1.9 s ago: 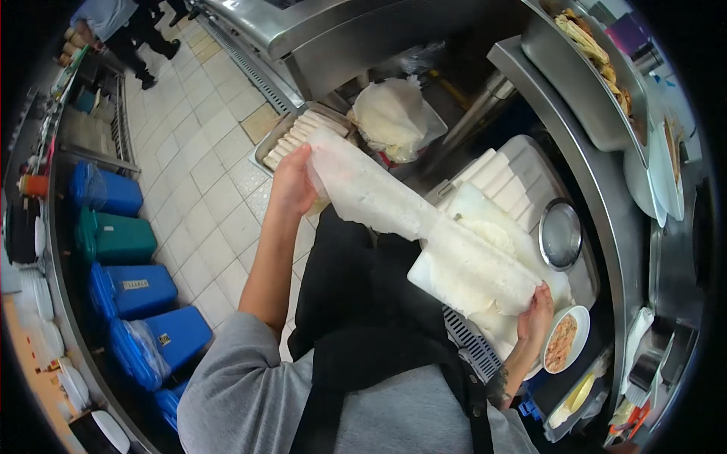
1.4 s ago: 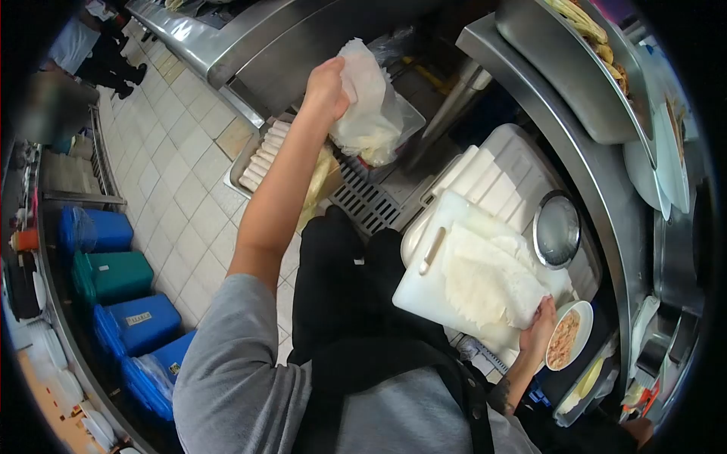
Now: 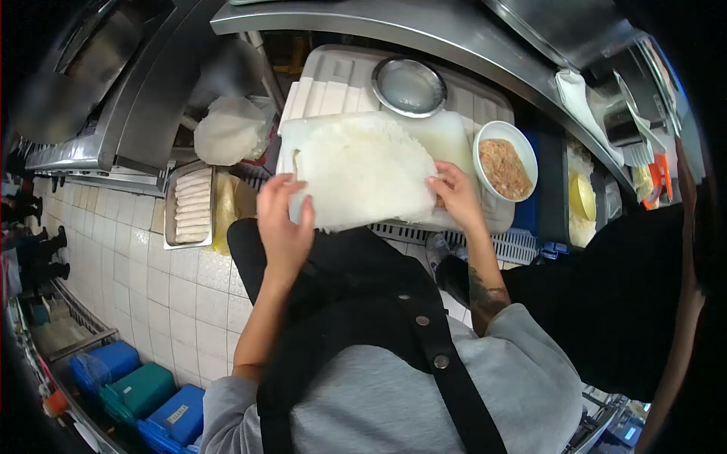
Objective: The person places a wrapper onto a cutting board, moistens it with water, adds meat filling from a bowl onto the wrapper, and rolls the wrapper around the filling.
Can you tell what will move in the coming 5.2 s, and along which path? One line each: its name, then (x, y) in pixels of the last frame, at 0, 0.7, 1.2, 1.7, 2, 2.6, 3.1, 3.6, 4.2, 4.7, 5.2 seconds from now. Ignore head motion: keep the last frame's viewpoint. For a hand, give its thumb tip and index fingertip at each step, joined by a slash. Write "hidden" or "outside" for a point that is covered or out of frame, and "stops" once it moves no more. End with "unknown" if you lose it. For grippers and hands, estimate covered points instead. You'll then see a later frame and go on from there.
thin white spring roll wrapper: (366, 176) (385, 173) (380, 171) (370, 172) stops
left hand: (305, 198)/(302, 184) (359, 202)/(360, 175) (331, 184)/(333, 165) (324, 199)/(322, 182) (324, 197)/(321, 181) (321, 196)/(320, 181) (323, 199)/(313, 172) (322, 200)/(311, 172) (319, 200)/(311, 175) (319, 210)/(313, 193) (320, 209)/(296, 173)
right hand: (428, 180)/(428, 168) (443, 184)/(444, 186) (439, 211)/(448, 216) (401, 118)/(402, 111) (404, 113)/(407, 109) (378, 170)/(411, 131) (402, 121)/(407, 106) (332, 191)/(319, 150) (360, 127)/(371, 90) (399, 115)/(400, 101) (326, 221)/(305, 190)

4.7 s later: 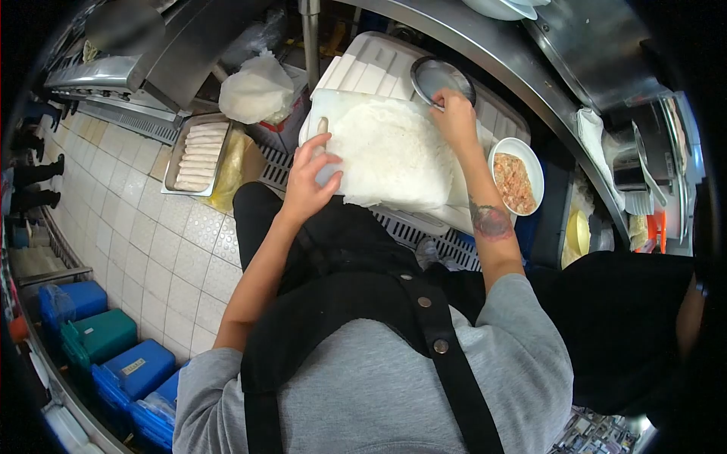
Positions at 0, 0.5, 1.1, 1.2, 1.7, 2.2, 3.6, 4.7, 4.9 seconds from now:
left hand: (335, 175)/(335, 157) (336, 174)/(324, 133) (334, 179)/(337, 158) (335, 181)/(334, 152) (344, 179)/(343, 152) (338, 166)/(331, 145) (320, 167)/(312, 144) (348, 173)/(342, 154) (349, 174)/(343, 155)
right hand: (428, 109)/(433, 97) (340, 186)/(326, 153) (377, 145)/(394, 113) (391, 133)/(417, 112) (429, 157)/(456, 140) (419, 192)/(440, 169) (488, 177)/(502, 161) (495, 168)/(502, 141) (496, 167)/(501, 141)

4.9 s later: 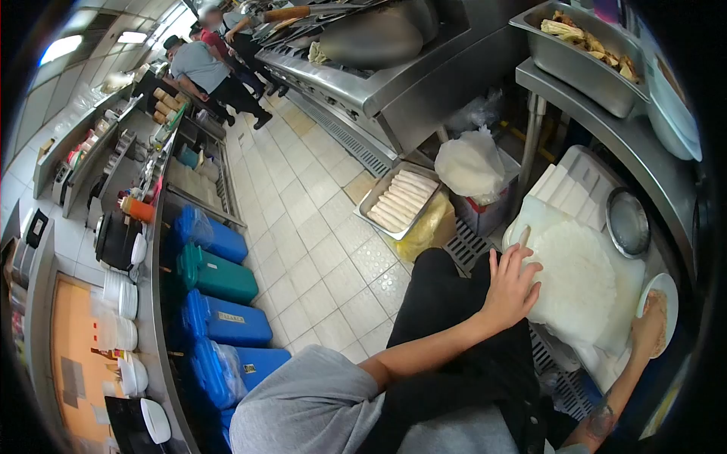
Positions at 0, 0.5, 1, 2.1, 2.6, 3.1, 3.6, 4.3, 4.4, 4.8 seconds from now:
portion of pink meat filling: hidden (660, 294) (570, 297) (566, 300) (567, 300) (565, 305) (568, 303) (565, 302) (569, 305) (574, 307)
left hand: (535, 286)/(538, 268) (533, 288)/(537, 266) (560, 302)/(578, 280) (553, 313)/(575, 284) (551, 307)/(558, 291) (555, 307)/(566, 295) (546, 306)/(559, 292) (567, 306)/(572, 298) (567, 310)/(573, 303) (569, 312)/(576, 303)
right hand: (642, 321)/(655, 295) (646, 298)/(657, 280) (573, 308)/(580, 295) (560, 316)/(571, 295) (571, 308)/(578, 298) (565, 312)/(572, 295) (570, 325)/(580, 301) (571, 308)/(575, 304) (576, 308)/(578, 305) (582, 317)/(589, 305)

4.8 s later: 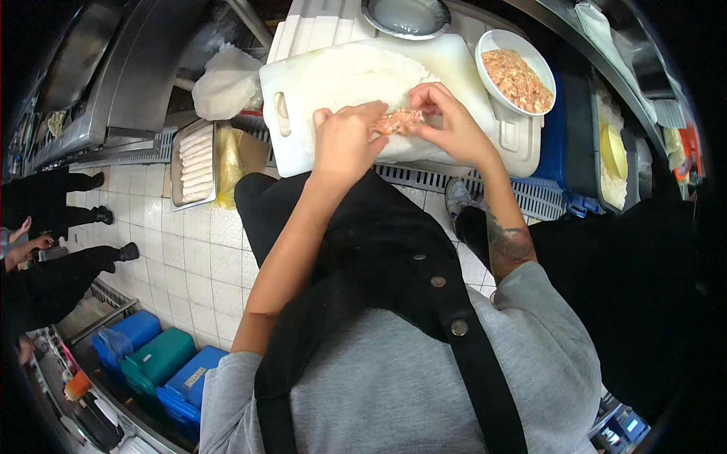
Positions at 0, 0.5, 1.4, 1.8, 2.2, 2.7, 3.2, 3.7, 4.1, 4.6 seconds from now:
portion of pink meat filling: (389, 123) (405, 124) (381, 126) (375, 126) (379, 127) (379, 127) (379, 127) (359, 128) (369, 127) (372, 128)
left hand: (385, 132)/(385, 118) (407, 131)/(410, 120) (336, 135)/(336, 125) (345, 140)/(348, 126) (342, 148)/(328, 108) (314, 147)/(300, 120) (308, 149)/(298, 127) (338, 151)/(329, 121) (360, 135)/(359, 130) (364, 137)/(364, 123)
right hand: (406, 126)/(405, 109) (417, 136)/(412, 115) (431, 122)/(428, 117) (407, 129)/(408, 119) (498, 101)/(513, 80) (505, 108)/(512, 97) (492, 99)/(497, 84) (378, 125)/(374, 117) (377, 126)/(381, 123) (376, 138)/(370, 118)

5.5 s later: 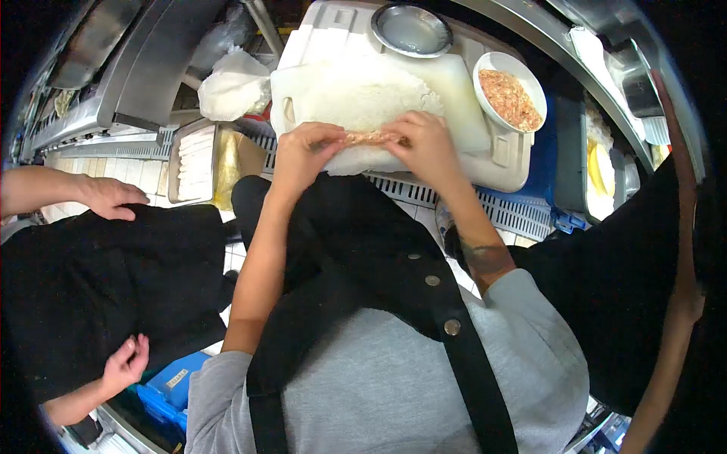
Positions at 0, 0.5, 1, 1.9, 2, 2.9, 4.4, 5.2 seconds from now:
portion of pink meat filling: (367, 137) (375, 136) (385, 135) (361, 138) (353, 138) (349, 139) (366, 121) hidden
left hand: (340, 145)/(341, 132) (336, 153)/(337, 133) (345, 151)/(349, 131) (323, 148)/(321, 143) (323, 150)/(320, 142) (341, 179)/(346, 168) (332, 99)/(338, 91) (337, 82)/(357, 79)
right hand: (389, 142)/(386, 129) (411, 148)/(406, 125) (425, 145)/(420, 125) (392, 133)/(392, 127) (371, 140)/(370, 131) (360, 136)/(364, 126) (406, 98)/(398, 92) (355, 132)/(349, 118)

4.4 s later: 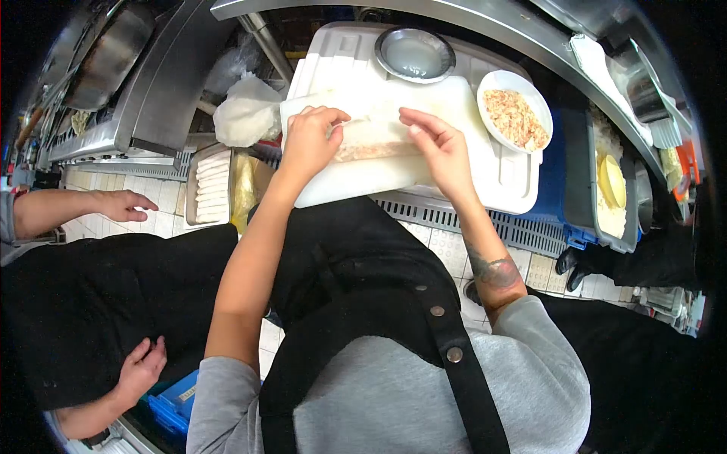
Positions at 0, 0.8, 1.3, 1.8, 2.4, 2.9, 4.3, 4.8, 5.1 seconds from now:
thin white spring roll wrapper: (375, 131) (372, 128) (380, 126) (378, 130) (381, 130) (384, 132) (386, 140) (379, 147) (378, 144)
left hand: (338, 130)/(344, 121) (343, 112)/(363, 108) (352, 109)/(367, 106) (387, 108)/(400, 104) (383, 108)/(398, 105) (378, 108)/(397, 105) (382, 167)/(380, 150) (356, 170)/(351, 150) (348, 163)/(340, 150)
right hand: (408, 128)/(402, 121) (362, 162)/(356, 148) (368, 159)/(357, 140) (412, 163)/(405, 146) (376, 164)/(372, 147) (358, 167)/(356, 151) (397, 164)/(397, 150) (412, 166)/(411, 150) (413, 153)/(419, 147)

